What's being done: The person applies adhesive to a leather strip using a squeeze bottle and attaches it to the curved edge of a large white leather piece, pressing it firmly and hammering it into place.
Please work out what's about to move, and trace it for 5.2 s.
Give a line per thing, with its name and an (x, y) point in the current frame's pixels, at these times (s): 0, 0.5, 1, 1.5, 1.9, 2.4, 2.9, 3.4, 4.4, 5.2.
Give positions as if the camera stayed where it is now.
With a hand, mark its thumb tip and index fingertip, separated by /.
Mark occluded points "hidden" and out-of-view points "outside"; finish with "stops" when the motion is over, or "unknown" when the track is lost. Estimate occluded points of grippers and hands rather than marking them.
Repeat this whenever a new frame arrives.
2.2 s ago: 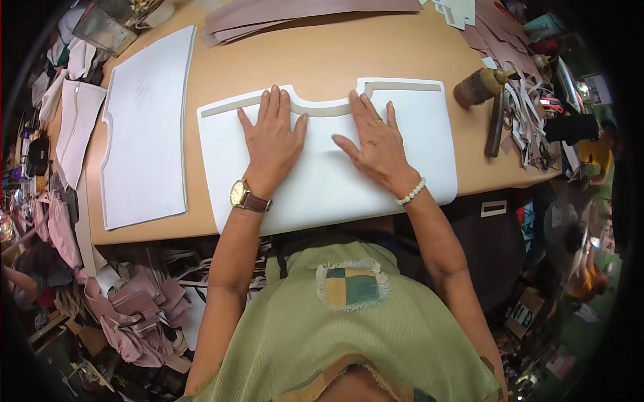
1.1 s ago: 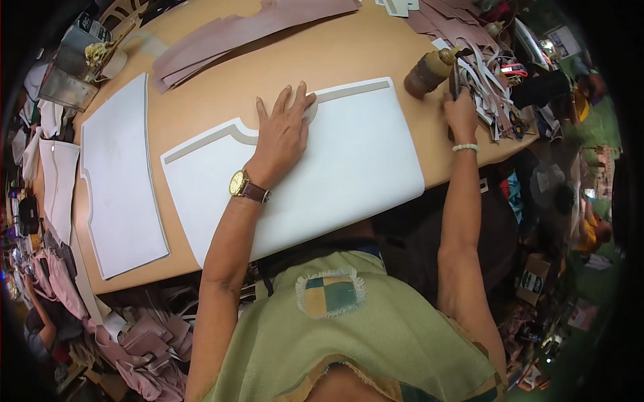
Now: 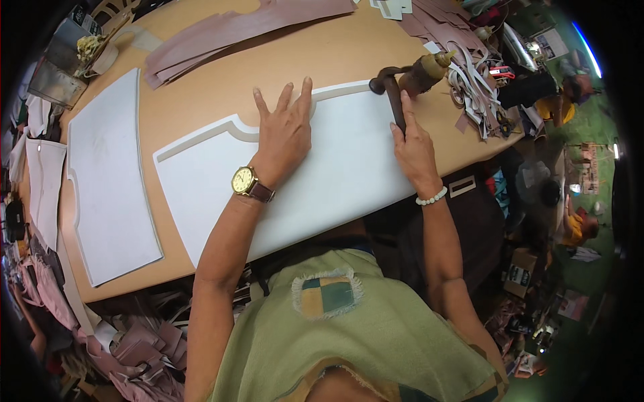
dark-handled hammer: (394, 98) (339, 95) (334, 97) (304, 142) (255, 128) (183, 145) (164, 152) (466, 116) (440, 112) (440, 112)
white leather panel with grey trim: (292, 169) (292, 169) (292, 169) (292, 169) (292, 169) (292, 169) (292, 169) (292, 169) (287, 171) (97, 190)
left hand: (300, 120)/(307, 78) (302, 115)/(277, 74) (302, 115)/(275, 76) (242, 174)/(211, 145) (254, 179)/(222, 157) (261, 180)/(226, 156) (261, 180)/(228, 156) (267, 178)/(242, 147) (197, 206)/(171, 204) (103, 287)/(86, 282)
right hand: (395, 125)/(408, 90) (343, 122)/(346, 81) (341, 125)/(342, 84) (322, 168)/(312, 130) (279, 152)/(264, 111) (214, 154)/(185, 128) (196, 158)/(165, 136) (439, 130)/(461, 112) (398, 138)/(413, 131) (109, 23)/(94, 22)

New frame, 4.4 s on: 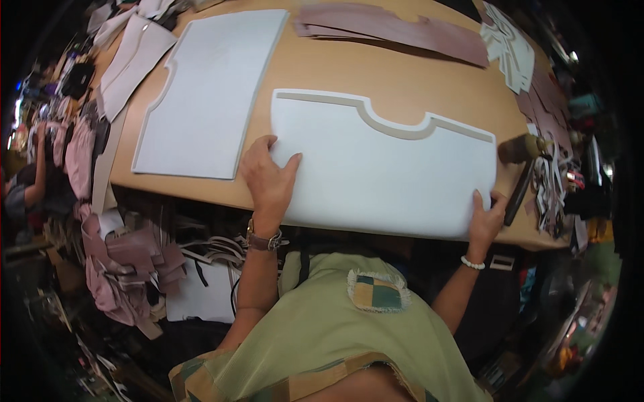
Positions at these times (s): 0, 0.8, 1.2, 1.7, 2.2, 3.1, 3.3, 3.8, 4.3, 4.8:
white leather panel with grey trim: (380, 171) (203, 87) (209, 101) (206, 107) (199, 112) (202, 129) stops
white and pink leather panel: (201, 293) (201, 293) (201, 293) (201, 293) (201, 293) (201, 293) (201, 293) (194, 297) (143, 282) (125, 235)
left hand: (292, 155)/(270, 140) (149, 175)/(133, 162) (168, 160)/(150, 156) (161, 167)/(148, 164) (160, 168)/(143, 165) (238, 279)/(216, 275) (237, 279)/(218, 275) (221, 283)/(219, 284) (125, 295)/(124, 293) (22, 187)/(24, 171)
right hand: (478, 193)/(492, 193) outside (231, 81)/(240, 55) (235, 84)/(243, 55) (241, 78)/(248, 49) (317, 117)/(325, 86) (318, 116)/(326, 86) (310, 118)/(320, 87) (275, 143)/(263, 115) (189, 261)/(169, 199)

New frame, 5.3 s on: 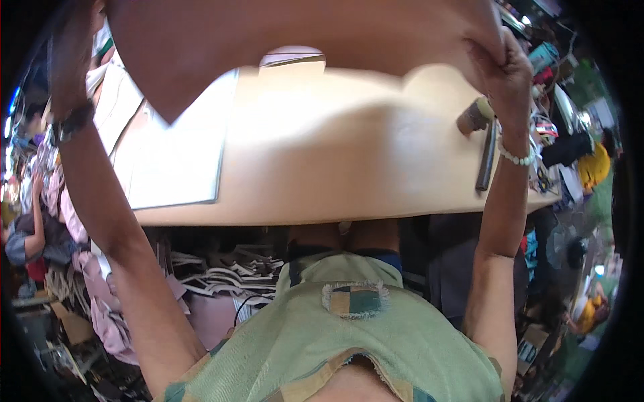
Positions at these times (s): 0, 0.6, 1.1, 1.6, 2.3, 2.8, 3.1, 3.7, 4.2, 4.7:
white and pink leather panel: (297, 30) (355, 142) (357, 170) (348, 165) (352, 160) stops
curved grey leather strip: hidden hidden hidden hidden hidden hidden (221, 283) (172, 277) (321, 102) (366, 120)
left hand: (115, 5)/(112, 2) (246, 176)/(256, 168) (238, 211)/(253, 203) (196, 212)/(206, 199) (224, 284)/(225, 287) (232, 286)/(232, 289) (227, 285)/(228, 288) (144, 281)/(144, 276) (290, 108)/(292, 113) (313, 146)/(307, 124)
right hand: (464, 49)/(468, 42) (445, 200)/(437, 181) (446, 231)/(439, 208) (456, 212)/(448, 185) (353, 154)/(339, 138) (350, 150)/(340, 136) (349, 150)/(341, 135) (338, 164)/(331, 147) (470, 121)/(495, 120) (468, 134)/(483, 121)

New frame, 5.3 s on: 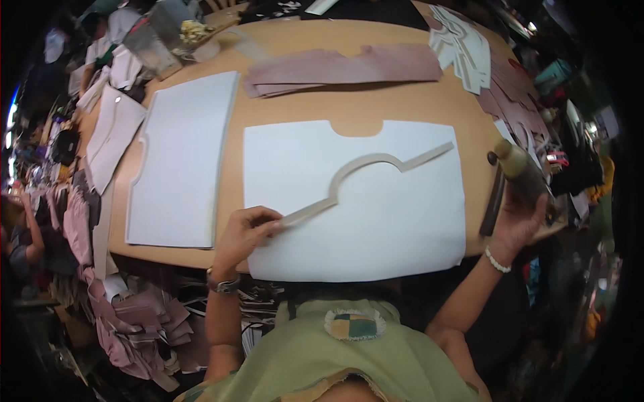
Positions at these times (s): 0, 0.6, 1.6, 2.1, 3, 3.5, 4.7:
curved grey leather strip: (362, 161) (348, 169) (346, 170) (346, 170) (358, 166) (373, 166) (369, 169)
glue squeeze bottle with yellow nozzle: (520, 171) (483, 173) (481, 170) (476, 172) (470, 196) (444, 205) (426, 194)
left hand: (276, 223)/(277, 219) (254, 230)/(256, 222) (252, 232)/(252, 222) (252, 232)/(253, 222) (267, 231)/(266, 219) (284, 242)/(286, 231) (285, 244)/(289, 233)
right hand: (540, 198)/(533, 176) (494, 175)/(506, 171) (492, 169)/(501, 169) (486, 172)/(499, 168) (494, 208)/(476, 192) (449, 217)/(470, 211) (432, 203)/(451, 195)

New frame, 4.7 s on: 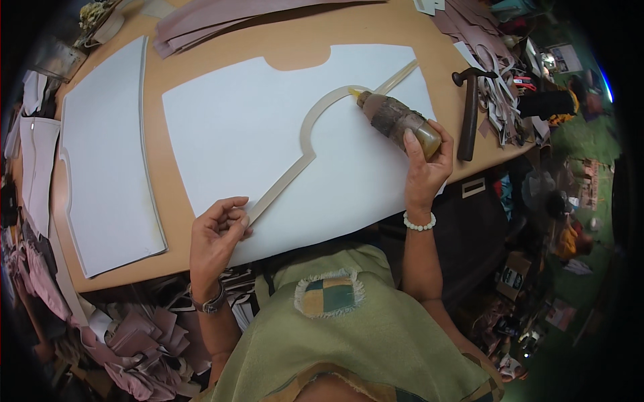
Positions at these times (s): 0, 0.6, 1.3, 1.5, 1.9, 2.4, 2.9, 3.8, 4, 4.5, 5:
curved grey leather strip: (324, 103) (324, 102) (323, 100) (323, 100) (323, 100) (323, 100) (323, 100) (311, 115) (334, 126) (326, 115) (318, 95)
glue squeeze bottle with yellow nozzle: (399, 123) (378, 127) (381, 155) (378, 165) (320, 221) (378, 159) (464, 81) (453, 74) stops
left hand: (244, 216)/(244, 201) (244, 217)/(244, 200) (230, 234)/(228, 214) (234, 232)/(231, 212) (211, 230)/(212, 213) (184, 232)/(183, 212) (290, 125)/(288, 105) (383, 68)/(375, 41) (406, 43)/(390, 26) (412, 58)/(395, 38) (409, 92)/(404, 31)
right hand: (407, 133)/(427, 122) (392, 137)/(408, 115) (396, 167)/(409, 134) (389, 182)/(407, 149) (334, 239)/(348, 202) (415, 169)/(382, 154) (455, 82)/(468, 69) (453, 96)/(493, 97) (428, 112)/(458, 99) (365, 117)/(361, 110) (361, 91)/(358, 85)

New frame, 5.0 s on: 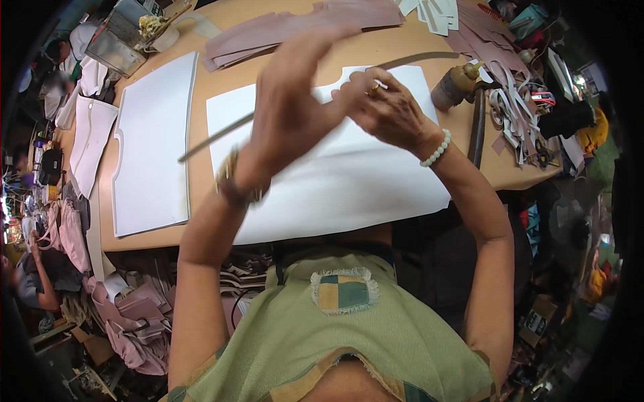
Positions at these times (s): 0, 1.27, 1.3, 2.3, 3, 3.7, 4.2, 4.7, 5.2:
curved grey leather strip: (322, 109) (327, 150) (326, 151) (322, 155) (324, 159) (320, 160) (312, 165) (313, 170) (350, 160)
left hand: (366, 93)/(354, 43) (348, 253)/(341, 213) (333, 239)/(326, 205) (297, 194)/(298, 173) (254, 150)/(254, 151) (245, 144)/(250, 143) (234, 149)/(239, 149) (239, 164)/(248, 164) (190, 171)/(186, 165)
right hand: (349, 102)/(346, 97) (352, 148)/(345, 137) (353, 148)/(346, 137) (349, 143)/(339, 132) (349, 146)/(338, 132) (368, 141)/(376, 122) (393, 117)/(390, 117) (422, 115)/(427, 109) (432, 115)/(434, 112)

